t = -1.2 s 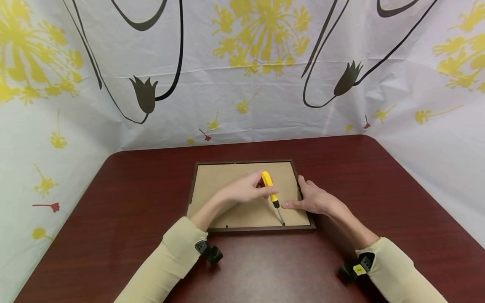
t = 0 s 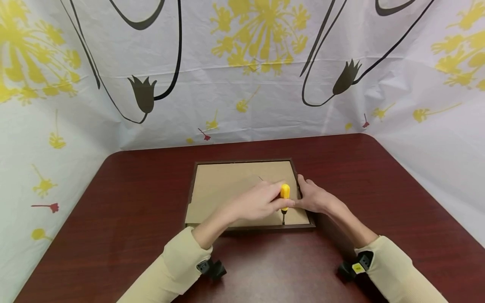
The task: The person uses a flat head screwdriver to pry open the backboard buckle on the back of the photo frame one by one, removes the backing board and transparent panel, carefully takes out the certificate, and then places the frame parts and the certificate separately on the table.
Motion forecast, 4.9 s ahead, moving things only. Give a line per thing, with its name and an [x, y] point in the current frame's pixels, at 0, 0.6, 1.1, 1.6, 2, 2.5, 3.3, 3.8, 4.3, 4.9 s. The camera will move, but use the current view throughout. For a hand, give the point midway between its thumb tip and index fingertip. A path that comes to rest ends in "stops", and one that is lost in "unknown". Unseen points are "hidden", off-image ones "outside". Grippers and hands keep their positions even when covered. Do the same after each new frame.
yellow-handled screwdriver: [284, 205] [280, 196] [284, 203] [283, 203] [279, 200] [288, 206] [271, 200] [252, 194] [234, 192] [221, 195]
left hand: [293, 203] [286, 191] [291, 202] [290, 201] [286, 200] [294, 211] [278, 199] [257, 191] [238, 189] [226, 191]

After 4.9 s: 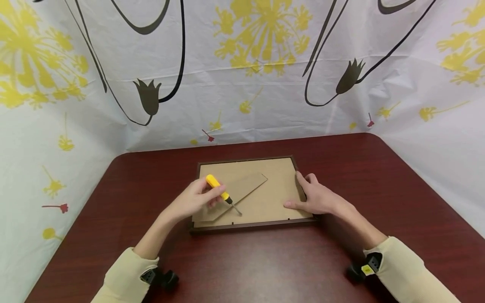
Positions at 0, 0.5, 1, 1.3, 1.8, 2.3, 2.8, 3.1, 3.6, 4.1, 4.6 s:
yellow-handled screwdriver: [224, 195] [219, 197] [221, 197] [224, 196] [227, 195] [228, 199] [226, 201] [226, 197] [228, 207] [226, 207] [224, 200]
left hand: [229, 191] [225, 192] [226, 192] [230, 191] [233, 191] [234, 196] [232, 198] [234, 193] [235, 209] [232, 209] [228, 197]

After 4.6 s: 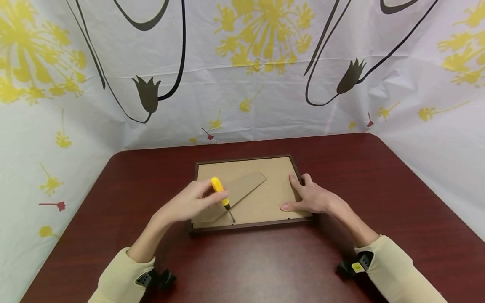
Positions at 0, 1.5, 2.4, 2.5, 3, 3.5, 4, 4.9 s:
yellow-handled screwdriver: [224, 200] [163, 208] [161, 229] stops
left hand: [229, 197] [175, 193] [172, 217] [172, 218] [172, 218] [171, 208] [181, 191] [200, 183]
right hand: [290, 189] [290, 190] [290, 190] [290, 190] [291, 190] [292, 186] [294, 175] [257, 180]

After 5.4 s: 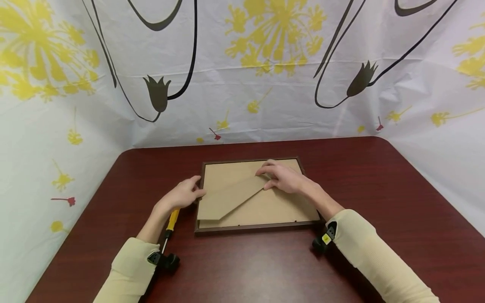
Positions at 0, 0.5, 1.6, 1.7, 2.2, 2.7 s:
brown backing board with stand: [256, 192] [257, 189] [268, 191] stops
right hand: [263, 181] [265, 177] [288, 172] [293, 169] [317, 167] [318, 179]

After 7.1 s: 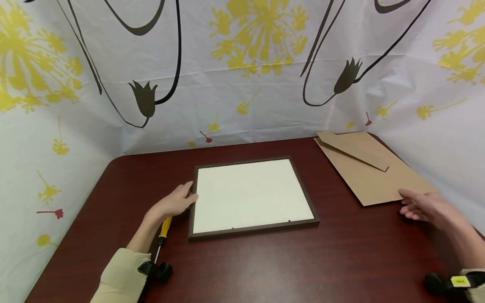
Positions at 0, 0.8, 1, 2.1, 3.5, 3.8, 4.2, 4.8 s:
dark wooden photo frame: [250, 196] [252, 199] [254, 201] [258, 209] [261, 212] stops
cream paper certificate: [249, 195] [251, 198] [254, 200] [257, 208] stops
left hand: [199, 188] [201, 191] [202, 193] [213, 190] stops
right hand: [403, 199] [369, 181] [349, 178] [299, 179] [298, 182] [298, 184] [296, 186] [305, 177]

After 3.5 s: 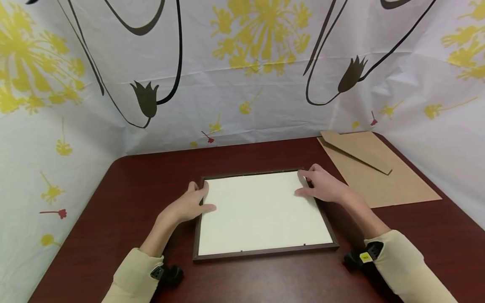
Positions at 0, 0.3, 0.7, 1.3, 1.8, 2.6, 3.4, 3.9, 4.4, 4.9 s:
cream paper certificate: [261, 211] [261, 211] [261, 211] [262, 209] [264, 193] [259, 174] [264, 199] [251, 191] [257, 172] [248, 162]
left hand: [215, 193] [214, 194] [214, 193] [214, 194] [212, 183] [232, 168] [272, 175] [282, 181] [262, 170] [231, 151]
right hand: [301, 183] [301, 185] [298, 187] [308, 178] [315, 160] [316, 145] [283, 166] [280, 168] [276, 167] [281, 161]

